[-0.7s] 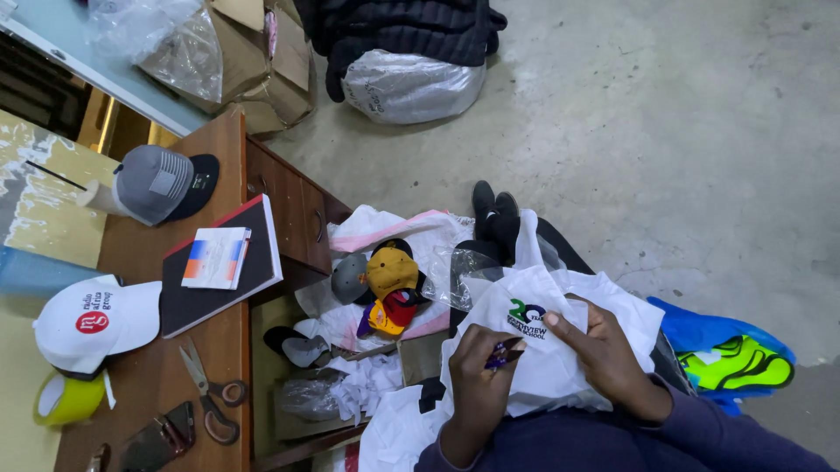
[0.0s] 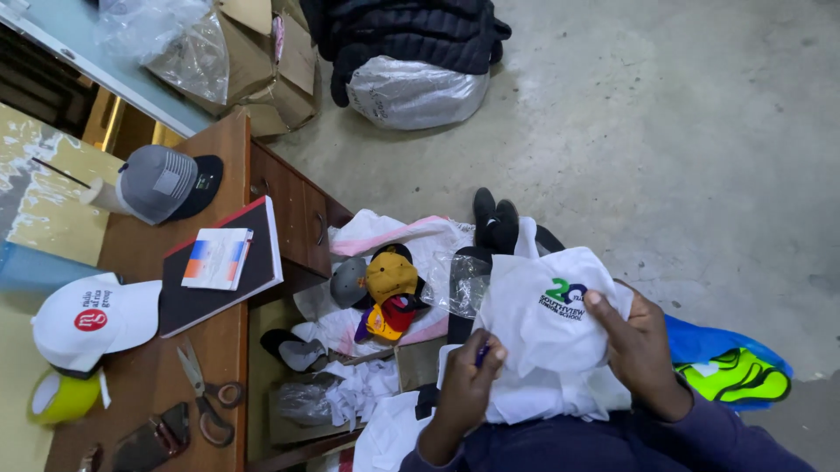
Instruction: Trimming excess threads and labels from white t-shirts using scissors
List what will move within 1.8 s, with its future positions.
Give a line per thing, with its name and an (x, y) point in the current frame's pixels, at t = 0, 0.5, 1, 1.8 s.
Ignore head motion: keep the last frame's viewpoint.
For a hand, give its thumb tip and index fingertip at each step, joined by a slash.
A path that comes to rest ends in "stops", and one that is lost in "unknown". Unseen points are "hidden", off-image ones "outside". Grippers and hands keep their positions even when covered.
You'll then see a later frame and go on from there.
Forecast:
white t-shirt with green and navy logo: (551, 321) (540, 347) (540, 349) (542, 354)
small purple thread snips: (480, 354) (498, 351) (498, 345) (503, 346)
left hand: (499, 347)/(497, 355) (517, 361)/(503, 316) (515, 353)/(520, 323) (519, 360)/(525, 330)
right hand: (587, 301)/(573, 293) (555, 317)/(540, 305) (549, 317)/(536, 325) (543, 324)/(536, 337)

